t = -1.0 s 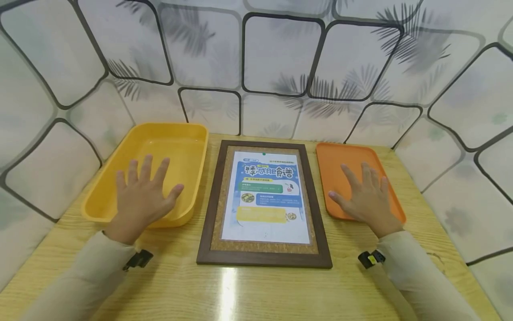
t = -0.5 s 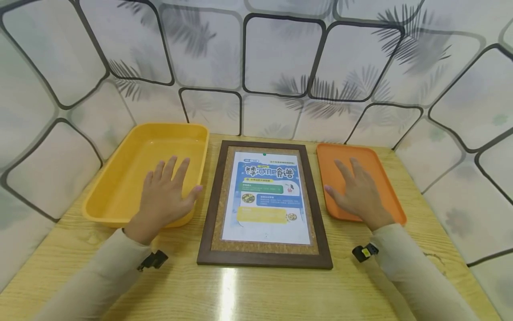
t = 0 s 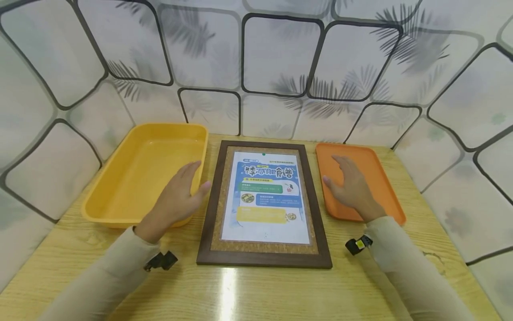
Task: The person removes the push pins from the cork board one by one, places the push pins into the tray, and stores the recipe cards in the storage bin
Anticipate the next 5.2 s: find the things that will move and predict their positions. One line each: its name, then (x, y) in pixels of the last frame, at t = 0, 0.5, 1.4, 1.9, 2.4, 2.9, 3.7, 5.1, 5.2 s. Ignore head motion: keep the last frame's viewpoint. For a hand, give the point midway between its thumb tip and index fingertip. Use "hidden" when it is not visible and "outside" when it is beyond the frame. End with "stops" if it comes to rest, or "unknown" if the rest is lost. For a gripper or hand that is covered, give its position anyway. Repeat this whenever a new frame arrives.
left hand: (205, 172) (211, 172) (222, 177) (226, 181) (227, 184) (226, 186) (227, 186) (231, 192) (231, 192)
right hand: (327, 167) (319, 159) (298, 155) (291, 154) (283, 154) (274, 155) (267, 154) stops

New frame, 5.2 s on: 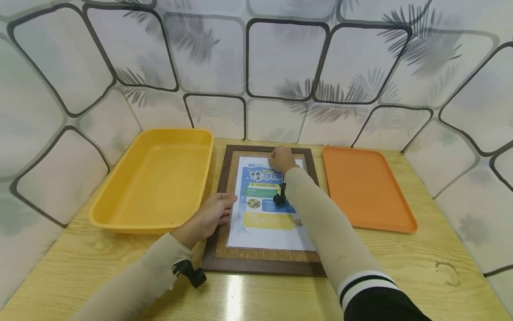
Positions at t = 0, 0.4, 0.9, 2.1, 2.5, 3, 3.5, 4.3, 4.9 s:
green push pin: hidden hidden hidden hidden hidden hidden (272, 154) (282, 151) (289, 151)
right hand: (274, 160) (273, 160) (274, 161) (272, 160) (273, 160) (273, 160) (273, 157) (282, 154) (291, 156)

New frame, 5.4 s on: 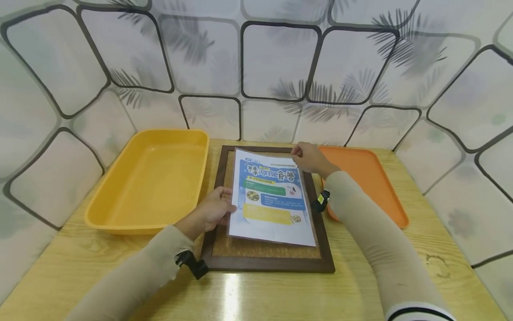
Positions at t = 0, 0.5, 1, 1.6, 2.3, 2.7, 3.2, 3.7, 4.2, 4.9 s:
green push pin: (292, 152) (301, 150) (307, 151) (315, 155) (322, 159) (326, 163) (334, 169) (342, 174) (346, 177) (351, 182)
laminated recipe card: (270, 194) (267, 189) (262, 185) (255, 177) (243, 169) (234, 167) (227, 166) (219, 164) (209, 163) (188, 158)
left hand: (235, 199) (233, 193) (227, 187) (216, 182) (203, 177) (193, 177) (185, 176) (178, 174) (167, 174) (147, 172)
right hand: (293, 156) (301, 154) (307, 154) (316, 158) (321, 162) (326, 164) (334, 170) (341, 174) (345, 178) (351, 183)

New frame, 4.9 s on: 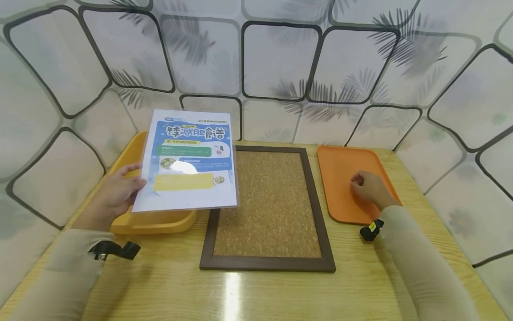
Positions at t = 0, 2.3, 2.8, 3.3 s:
laminated recipe card: (189, 158) hidden hidden (149, 175)
right hand: (351, 183) (358, 179) (359, 173) (359, 171)

